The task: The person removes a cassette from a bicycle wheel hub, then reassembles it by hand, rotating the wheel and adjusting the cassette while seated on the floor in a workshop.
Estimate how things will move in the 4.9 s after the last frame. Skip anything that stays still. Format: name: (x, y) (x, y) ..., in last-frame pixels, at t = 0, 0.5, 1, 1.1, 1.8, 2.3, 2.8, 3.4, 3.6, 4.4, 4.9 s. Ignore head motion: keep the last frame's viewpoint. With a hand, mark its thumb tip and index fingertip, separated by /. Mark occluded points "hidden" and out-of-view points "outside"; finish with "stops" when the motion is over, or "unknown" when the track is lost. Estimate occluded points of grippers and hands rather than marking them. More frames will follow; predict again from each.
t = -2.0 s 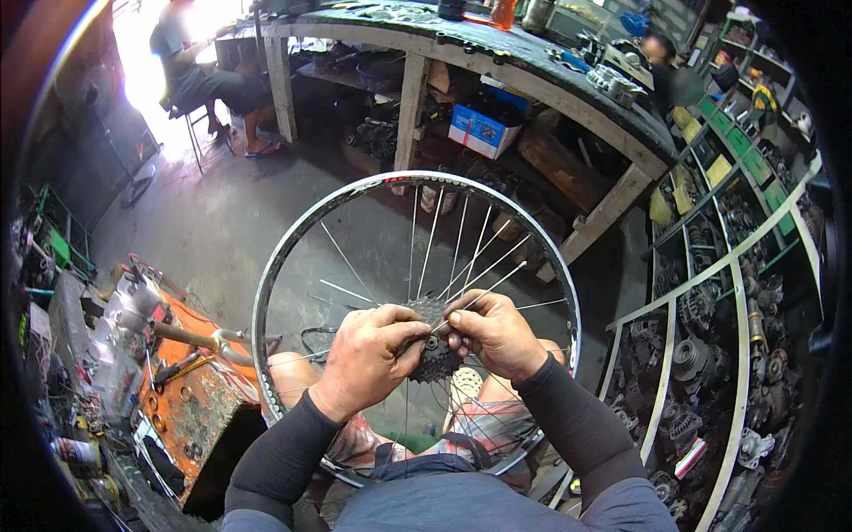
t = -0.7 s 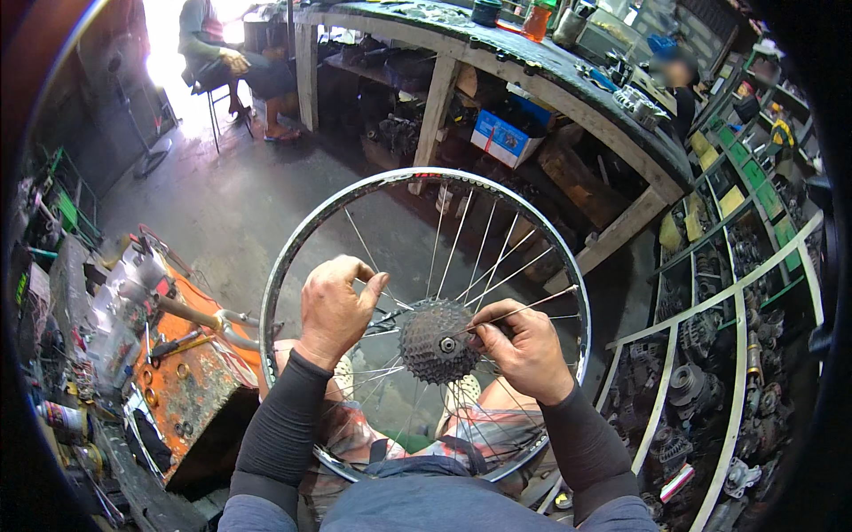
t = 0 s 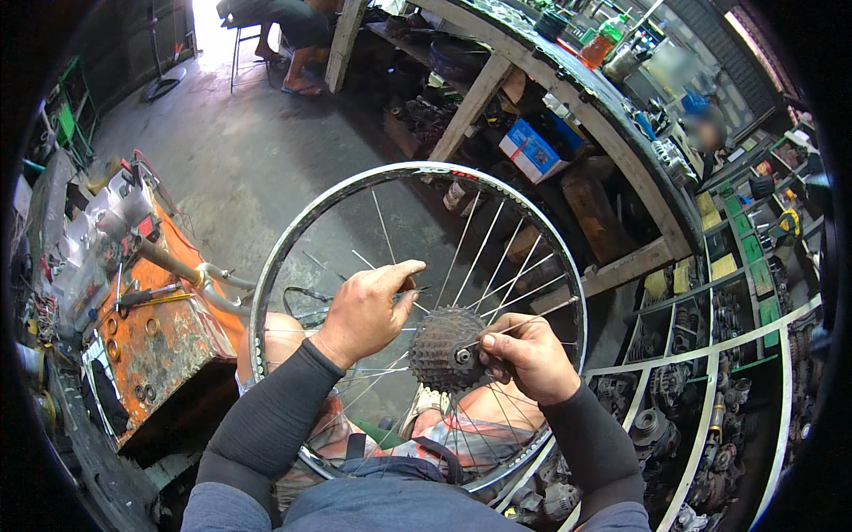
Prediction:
bicycle wheel with cassette: (429, 335) (433, 338) (436, 340) (437, 338) (433, 341) (431, 339) (434, 339) (450, 342) stops
loose metal spoke: (527, 321) (522, 373) (514, 425) (527, 408) (502, 393) (500, 396) (568, 375) (477, 392) stops
left hand: (411, 295)/(420, 264) (412, 305)/(434, 289) (434, 327)/(437, 305) (431, 327)/(432, 305) (427, 325)/(428, 304) (420, 320)/(425, 301) (425, 321)/(429, 298) (437, 383)/(446, 313) (439, 382)/(452, 315) (445, 383)/(449, 315) (426, 384)/(458, 322)
right hand: (483, 338)/(482, 343) (466, 385)/(467, 373) (481, 397)/(484, 389) (492, 394)/(493, 390) (469, 372)/(468, 367) (450, 373)/(454, 366) (538, 346)/(535, 336) (472, 357)/(479, 336) (473, 360)/(482, 339) stops

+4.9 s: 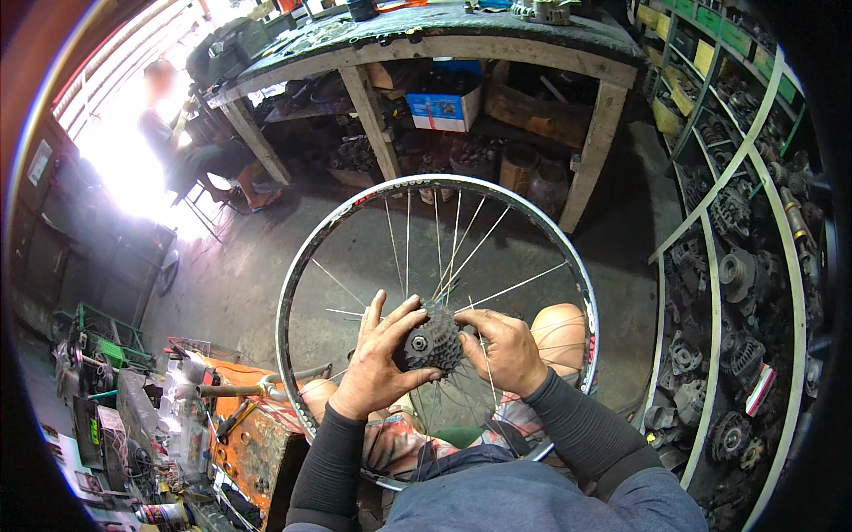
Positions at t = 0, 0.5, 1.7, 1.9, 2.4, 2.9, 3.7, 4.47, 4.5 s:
loose metal spoke: (487, 362) (488, 357) (486, 359) (494, 353) (497, 353) (496, 356) (494, 355) (491, 335) (491, 336)
left hand: (435, 377)/(424, 312) (450, 370)/(416, 304) (454, 359)/(408, 315) (444, 367)/(413, 309) (457, 363)/(425, 309) (454, 366)/(429, 310) (457, 364)/(412, 298) (459, 353)/(411, 311) (457, 354)/(413, 312)
right hand: (461, 337)/(458, 317) (462, 337)/(459, 321) (455, 334)/(461, 324) (458, 330)/(462, 325) (460, 332)/(466, 332) (459, 334)/(469, 335) (456, 334)/(466, 335) (451, 321)/(458, 328) (450, 321)/(458, 329)

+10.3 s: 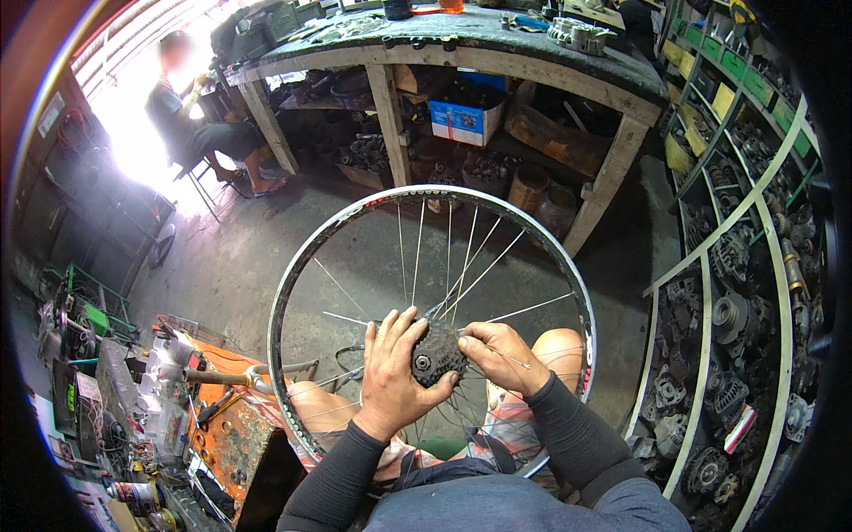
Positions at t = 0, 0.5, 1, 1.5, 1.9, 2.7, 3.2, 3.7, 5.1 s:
loose metal spoke: (499, 352) (501, 352) (497, 354) (499, 357) (525, 346) (506, 359) stops

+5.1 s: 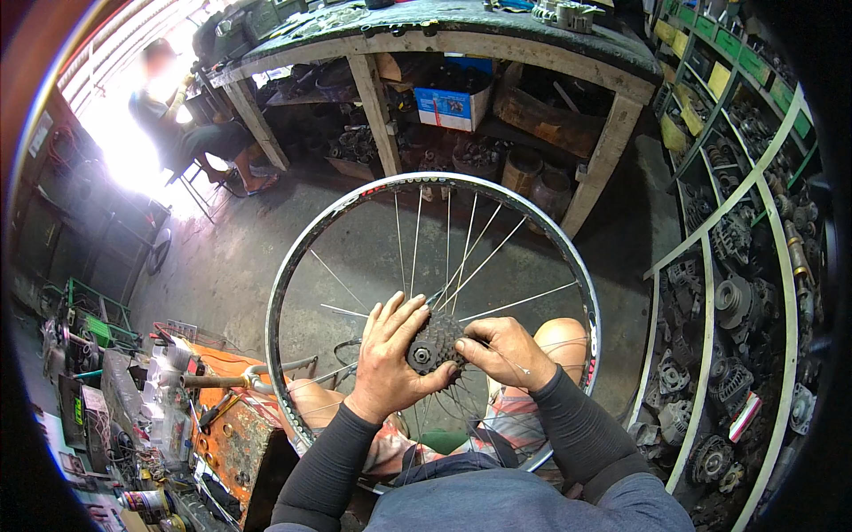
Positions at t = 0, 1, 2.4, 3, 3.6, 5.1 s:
loose metal spoke: (498, 352) (499, 349) (507, 355) (519, 347) (516, 337) (498, 350)
left hand: (450, 365)/(425, 311) (461, 369)/(413, 313) (456, 372)/(427, 312) (463, 368)/(433, 307) (462, 359)/(422, 308) (365, 329)/(368, 310)

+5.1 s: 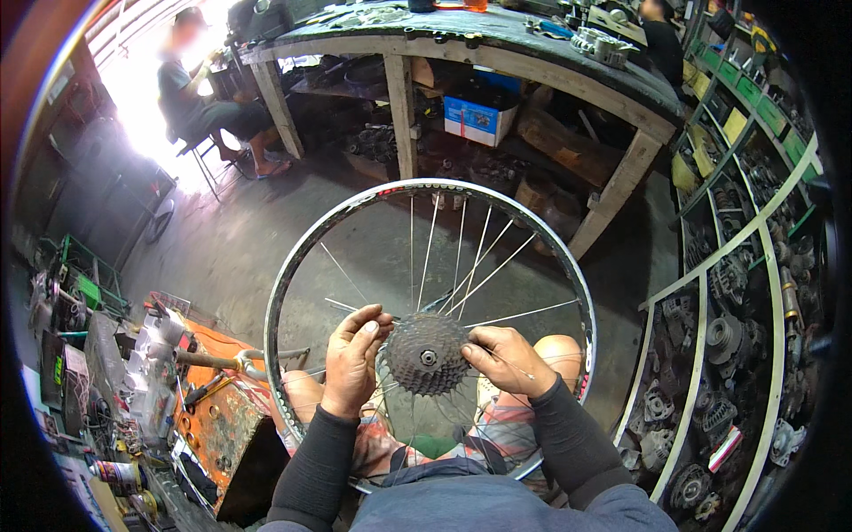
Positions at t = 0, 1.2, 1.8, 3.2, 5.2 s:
left hand: (374, 325)/(378, 307) (394, 330)/(400, 320) (395, 329)/(401, 318) (412, 325)/(414, 308) (234, 429)/(213, 432)
right hand: (462, 350)/(470, 354) (464, 348)/(478, 353) (465, 347)/(475, 351) (482, 340)/(487, 339) (481, 381)/(456, 315)

